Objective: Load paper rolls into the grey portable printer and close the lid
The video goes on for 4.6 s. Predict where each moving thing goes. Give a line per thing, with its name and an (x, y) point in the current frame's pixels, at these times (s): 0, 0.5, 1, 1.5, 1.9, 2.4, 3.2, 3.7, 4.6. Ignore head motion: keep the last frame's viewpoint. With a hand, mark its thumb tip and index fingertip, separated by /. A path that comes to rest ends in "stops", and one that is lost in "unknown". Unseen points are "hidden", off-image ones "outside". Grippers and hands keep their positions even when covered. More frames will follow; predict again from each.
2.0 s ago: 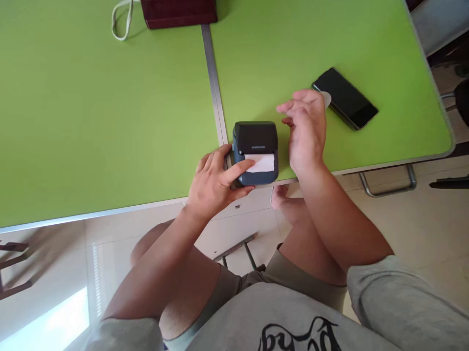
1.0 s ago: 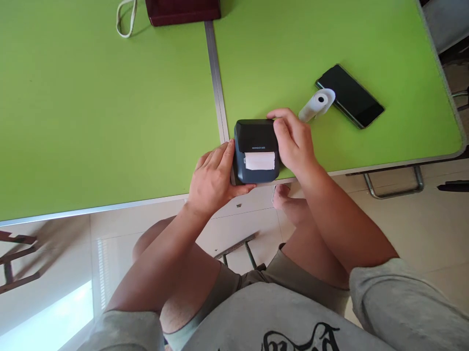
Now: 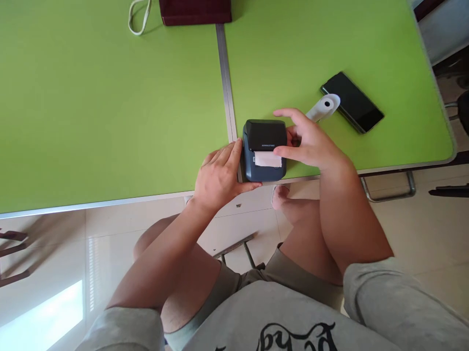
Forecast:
thin paper roll with wide black core: (267, 159) (267, 159) (267, 146) (341, 108) (303, 123) stops
thick paper roll with narrow core: (324, 107) (324, 107) (324, 107) (324, 107) (324, 107) (324, 107) (333, 83) (270, 128) (267, 163)
left hand: (267, 187)/(242, 139) (264, 185)/(241, 140) (263, 187)/(242, 138) (196, 119)/(207, 145) (217, 143)/(193, 149) (245, 153)/(211, 160) (246, 154)/(215, 164) (248, 156)/(219, 165) (264, 154)/(247, 119)
right hand: (269, 158)/(269, 117) (270, 116)/(275, 117) (268, 147)/(261, 134) (325, 110)/(320, 113) (285, 133)/(290, 122) (320, 118)/(332, 80) (319, 102)/(327, 69) (267, 135)/(264, 122) (282, 121)/(281, 118)

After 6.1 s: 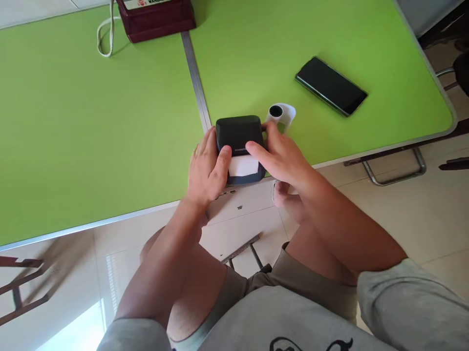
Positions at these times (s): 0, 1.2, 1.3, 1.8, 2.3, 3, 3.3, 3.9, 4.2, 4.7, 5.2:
thick paper roll with narrow core: (243, 166) (243, 166) (243, 166) (243, 166) (243, 166) (243, 166) (237, 142) (240, 141) (326, 55) (323, 96) (307, 98)
left hand: (228, 147)/(227, 128) (248, 187)/(220, 129) (248, 191)/(220, 132) (244, 184)/(222, 139) (245, 182)/(221, 141) (246, 183)/(220, 142) (244, 183)/(221, 142) (245, 183)/(216, 141) stops
right hand: (239, 142)/(253, 139) (240, 134)/(251, 143) (239, 133)/(253, 147) (242, 136)/(249, 141) (241, 142)/(246, 132) (233, 113)/(236, 102) (245, 134)/(236, 128) (247, 140)/(237, 129) (341, 49)/(304, 62) (301, 100)/(319, 89) (293, 115)/(306, 81)

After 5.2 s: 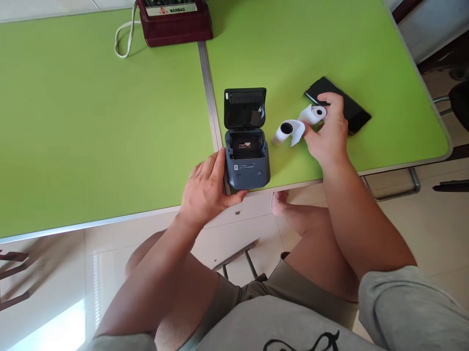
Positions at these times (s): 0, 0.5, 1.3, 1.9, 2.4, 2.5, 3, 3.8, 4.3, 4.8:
thin paper roll with wide black core: (286, 132) (286, 132) (286, 128) (252, 132) (245, 143) (244, 146) (249, 166) stops
left hand: (249, 192)/(225, 147) (249, 190)/(226, 147) (249, 192)/(226, 147) (250, 193)/(229, 149) (248, 192)/(227, 150) (248, 192)/(226, 149) (247, 190)/(243, 162) (250, 192)/(234, 148) (251, 193)/(227, 149) (252, 193)/(229, 148)
right hand: (299, 129)/(314, 99) (276, 138)/(281, 113) (271, 134)/(277, 114) (252, 142)/(248, 131) (253, 141)/(249, 144) (255, 142)/(251, 146) (266, 129)/(263, 115) (250, 148)/(248, 133) (263, 129)/(259, 130) (260, 135)/(255, 126)

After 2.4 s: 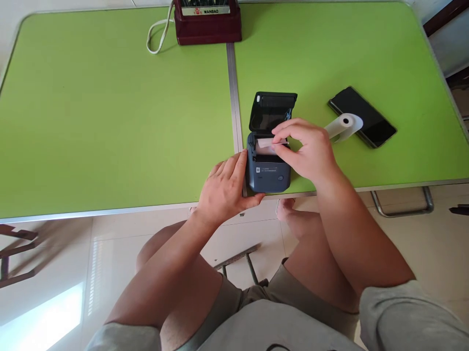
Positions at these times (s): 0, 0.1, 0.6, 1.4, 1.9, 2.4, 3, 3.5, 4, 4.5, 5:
thin paper roll with wide black core: (268, 146) (268, 150) (273, 170) (273, 170) (273, 170) (273, 170) (273, 170) (273, 170) (269, 156) (338, 117) (319, 124)
left hand: (263, 195)/(247, 152) (263, 195)/(246, 151) (262, 194)/(261, 165) (267, 196)/(255, 151) (268, 197)/(247, 151) stops
right hand: (275, 146)/(272, 148) (277, 146)/(274, 150) (294, 134)/(290, 121) (272, 152)/(271, 137) (288, 135)/(281, 135) (287, 140)/(278, 130) (275, 157)/(280, 127) (287, 123)/(283, 132) (270, 156)/(262, 148) (334, 112)/(322, 106) (294, 125)/(306, 128)

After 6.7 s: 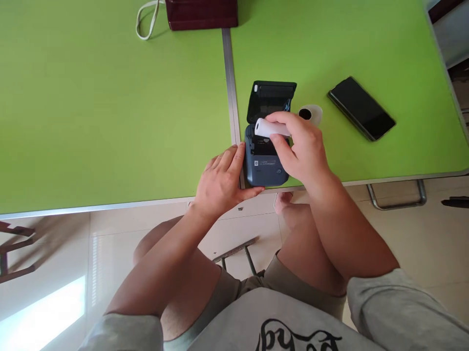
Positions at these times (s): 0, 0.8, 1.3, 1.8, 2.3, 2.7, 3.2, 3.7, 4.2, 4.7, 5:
thick paper roll with narrow core: (271, 129) (266, 147) (270, 163) (270, 163) (270, 163) (270, 163) (270, 163) (270, 163) (270, 163) (266, 148) (265, 147)
left hand: (266, 190)/(243, 143) (264, 189)/(245, 142) (263, 189)/(258, 159) (262, 189)/(258, 160) (264, 188)/(250, 145) (265, 188)/(241, 141) (264, 189)/(244, 142) (263, 191)/(247, 144) (264, 188)/(240, 141) (264, 188)/(243, 143) (262, 187)/(243, 144)
right hand: (273, 136)/(262, 123) (274, 148)/(268, 154) (285, 127)/(288, 111) (293, 126)/(303, 152) (274, 144)/(298, 153) (290, 137)/(296, 156) (280, 136)/(288, 145) (276, 145)/(290, 144) (273, 133)/(290, 130) (266, 144)/(265, 137) (266, 148)/(259, 136)

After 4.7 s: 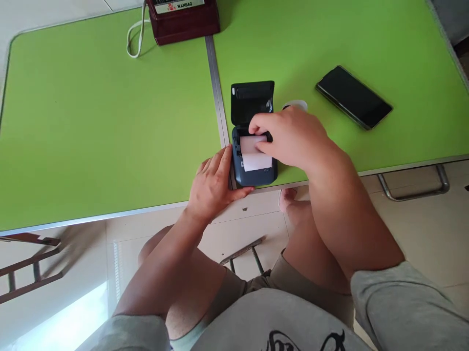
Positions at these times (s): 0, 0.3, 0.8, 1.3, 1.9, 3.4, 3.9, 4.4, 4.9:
thin paper roll with wide black core: (295, 106) (295, 106) (295, 106) (295, 106) (295, 106) (260, 129) (261, 125) (257, 130) (253, 144)
thick paper roll with narrow core: (254, 148) (254, 148) (274, 124) (341, 102) (327, 104) stops
right hand: (256, 144)/(253, 137) (257, 148)/(249, 137) (285, 124)/(277, 108) (316, 99)/(326, 108) (311, 112)/(324, 82) (258, 137)/(262, 133) (262, 123)/(269, 125) (257, 138)/(260, 131) (257, 134)/(252, 139)

